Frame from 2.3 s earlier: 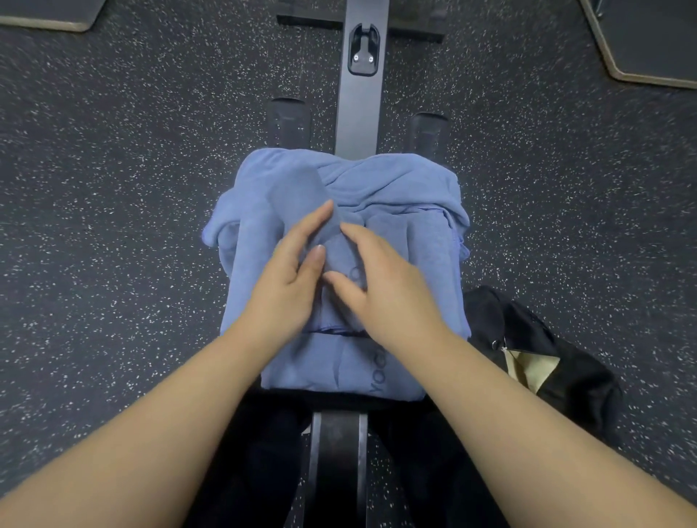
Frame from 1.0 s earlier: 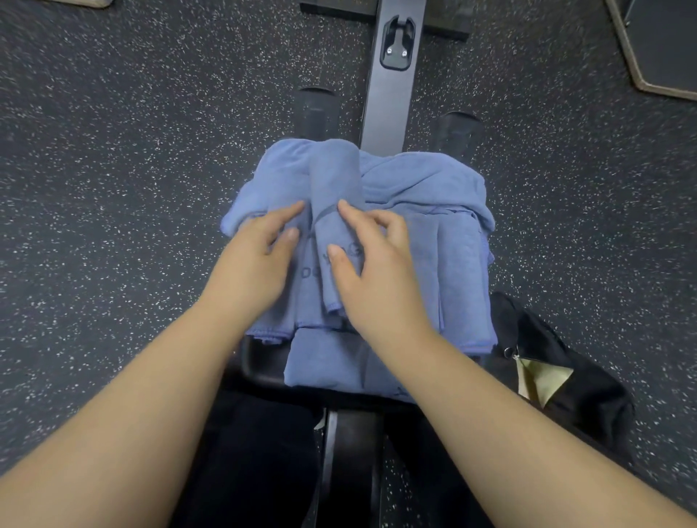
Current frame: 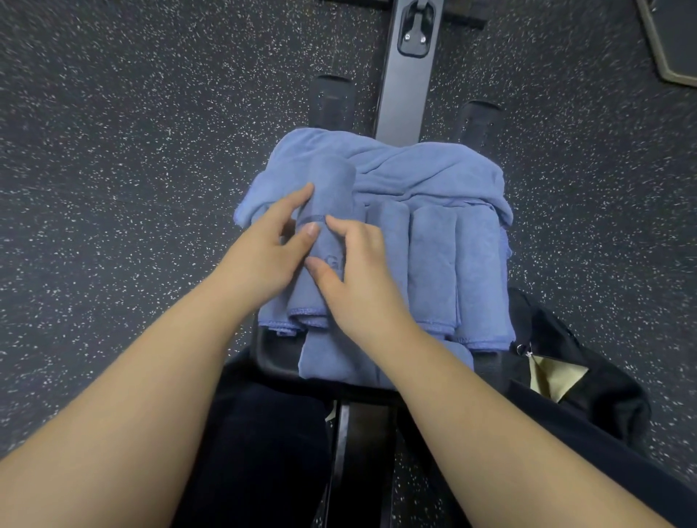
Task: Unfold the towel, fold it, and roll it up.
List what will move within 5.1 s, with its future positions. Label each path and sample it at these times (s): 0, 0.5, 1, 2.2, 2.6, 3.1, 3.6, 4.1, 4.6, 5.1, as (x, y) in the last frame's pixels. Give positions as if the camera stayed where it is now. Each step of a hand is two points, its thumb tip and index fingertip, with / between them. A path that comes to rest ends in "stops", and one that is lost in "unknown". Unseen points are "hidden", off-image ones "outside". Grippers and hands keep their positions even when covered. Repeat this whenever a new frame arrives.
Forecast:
rolled blue yoga towel: (323, 237) (316, 238) (323, 242) (315, 250) stops
blue microfiber yoga towel: (401, 171) (401, 171) (401, 171) (379, 164) (376, 161) (377, 131) (437, 138) (495, 123) hidden hidden
left hand: (315, 221)/(315, 180) (339, 239)/(316, 176) (343, 239)/(314, 171) (346, 221)/(334, 163) (350, 218)/(338, 161) (351, 221)/(359, 162) (428, 122)/(454, 49) outside unknown
right hand: (308, 257)/(325, 215) (335, 250)/(325, 217) (354, 219)/(339, 187) (379, 185)/(370, 161) (375, 172)/(387, 173) (424, 92)/(433, 91) (479, 100)/(492, 94) (587, 82)/(612, 66) unknown

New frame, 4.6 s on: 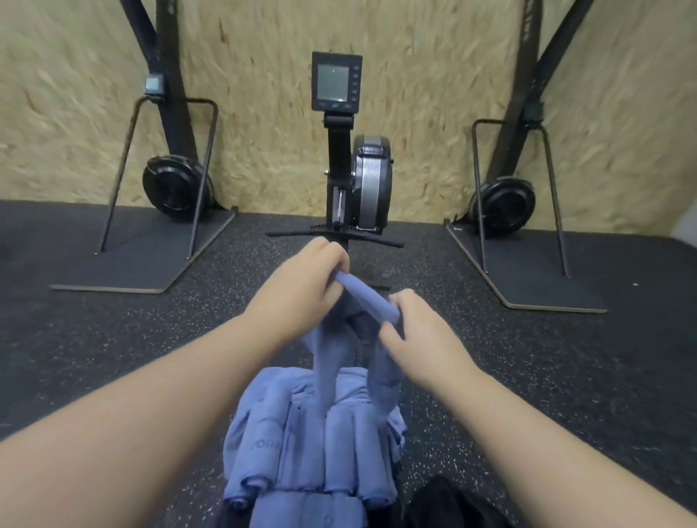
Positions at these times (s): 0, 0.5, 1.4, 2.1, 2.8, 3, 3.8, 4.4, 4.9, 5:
blue microfiber yoga towel: (354, 332) (369, 501) hidden hidden hidden hidden hidden hidden hidden hidden
left hand: (334, 278)/(342, 272) (298, 339)/(315, 336) unknown
right hand: (386, 320)/(391, 316) (464, 369)/(481, 387) unknown

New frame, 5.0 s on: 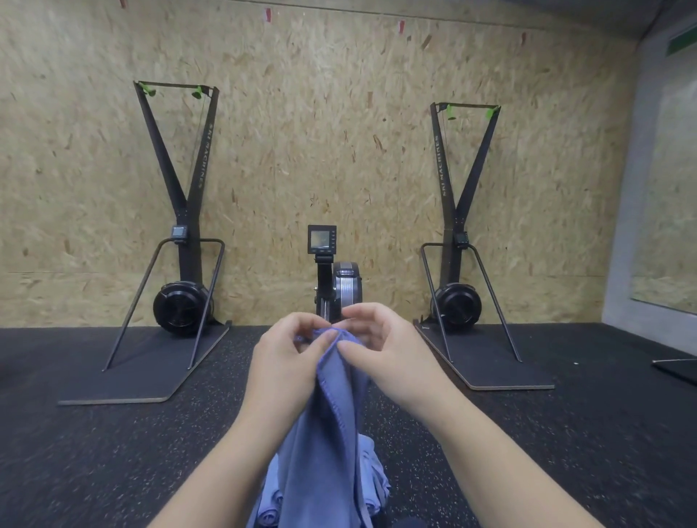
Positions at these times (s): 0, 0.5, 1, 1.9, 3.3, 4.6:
blue microfiber yoga towel: (325, 433) (346, 432) (344, 432) (359, 435) (362, 391) (392, 406)
left hand: (335, 331)/(331, 328) (334, 331)/(352, 322) (351, 329)/(347, 336) (350, 333)/(344, 337) (270, 315)/(266, 316) (331, 286)/(351, 304)
right hand: (336, 344)/(339, 313) (343, 325)/(338, 324) (357, 325)/(337, 329) (355, 328)/(337, 329) (459, 298)/(445, 301) (405, 278)/(398, 288)

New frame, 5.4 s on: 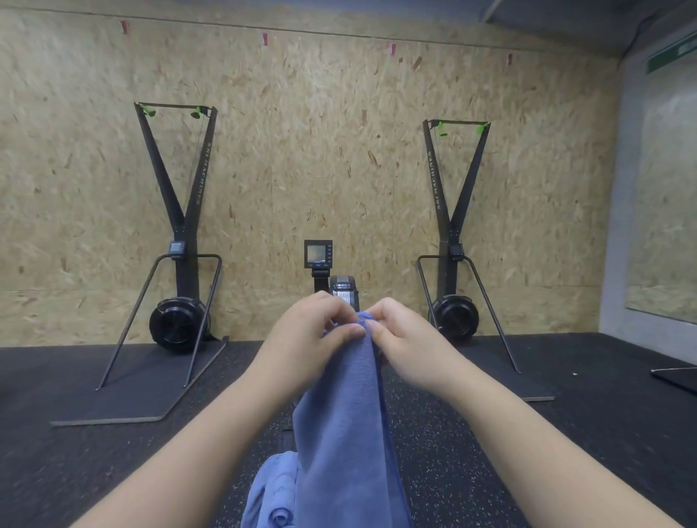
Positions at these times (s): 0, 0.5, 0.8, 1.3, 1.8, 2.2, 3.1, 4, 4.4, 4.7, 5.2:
blue microfiber yoga towel: (348, 425) (354, 428) (363, 427) (391, 414) (352, 424) (336, 464) (329, 484) (325, 473) (323, 473) (323, 473) (325, 480)
left hand: (362, 327)/(361, 330) (363, 329)/(345, 331) (358, 333)/(355, 324) (342, 389)/(329, 365) (322, 346)/(301, 343) (319, 424)/(306, 420) (301, 448)/(307, 439) (303, 426)/(303, 425) (317, 453)/(311, 428) (325, 523)/(327, 486) outside/(303, 525)
right hand: (359, 315)/(356, 325) (360, 322)/(352, 337) (363, 324)/(365, 326) (399, 304)/(392, 307) (384, 311)/(384, 317) (372, 384)/(366, 386) (354, 447)/(354, 450) (349, 426)/(342, 425) (341, 436)/(344, 423) (350, 487)/(346, 470) (350, 513)/(343, 492)

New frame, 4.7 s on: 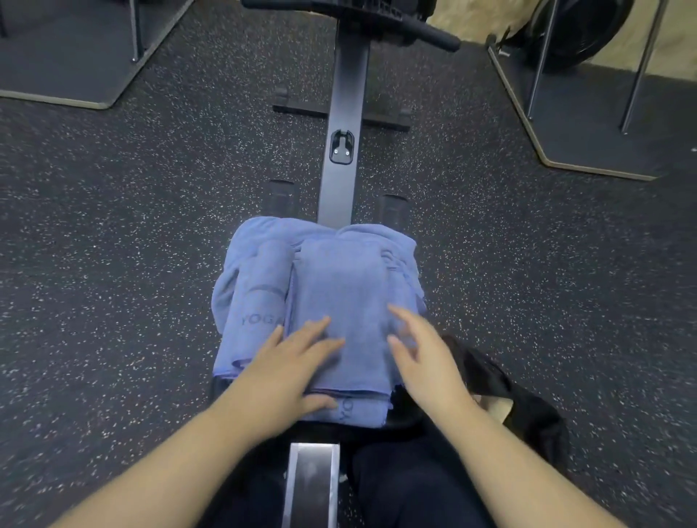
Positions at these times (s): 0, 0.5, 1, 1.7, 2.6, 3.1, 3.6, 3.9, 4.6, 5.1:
left hand: (336, 390)/(346, 326) (287, 405)/(296, 373) (314, 403)/(313, 378) (302, 398)/(317, 385) (307, 370)/(303, 368) (308, 359)/(299, 367) (297, 351)/(300, 350) (316, 379)/(305, 359) (310, 337)/(304, 343) (316, 327)/(306, 331)
right hand: (389, 333)/(385, 300) (382, 367)/(374, 328) (392, 351)/(388, 336) (375, 317)/(379, 291) (381, 374)/(377, 366) (378, 354)/(374, 356) (378, 352)/(383, 351) (384, 368)/(372, 366) (379, 358)/(374, 351) (375, 332)/(374, 339)

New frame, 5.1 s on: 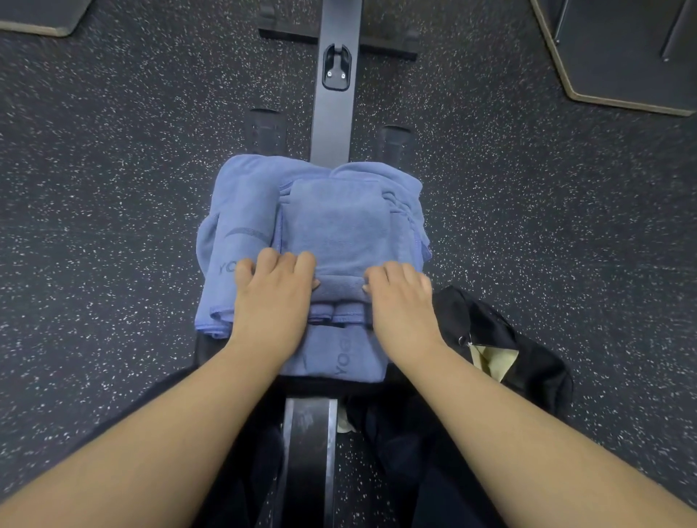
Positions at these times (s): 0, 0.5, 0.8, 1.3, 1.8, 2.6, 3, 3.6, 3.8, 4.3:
blue microfiber yoga towel: (339, 255) (340, 252) (340, 250) (341, 243) (351, 280) (351, 269) (346, 266) (348, 257) (349, 256) (353, 260)
left hand: (307, 276)/(296, 281) (321, 296)/(312, 287) (315, 302)/(312, 282) (307, 276)/(317, 266) (331, 307)/(333, 297) (339, 317)/(329, 293) (318, 305)/(321, 279) (318, 281)/(322, 270) (330, 308)/(323, 273) (311, 283)/(325, 266)
right hand: (373, 281)/(372, 289) (370, 291)/(359, 287) (369, 290)/(357, 277) (369, 282)/(362, 264) (370, 306)/(365, 286) (378, 287)/(378, 288) (377, 312)/(370, 289) (375, 282)/(369, 267) (375, 275)/(367, 260) (374, 266)/(368, 259)

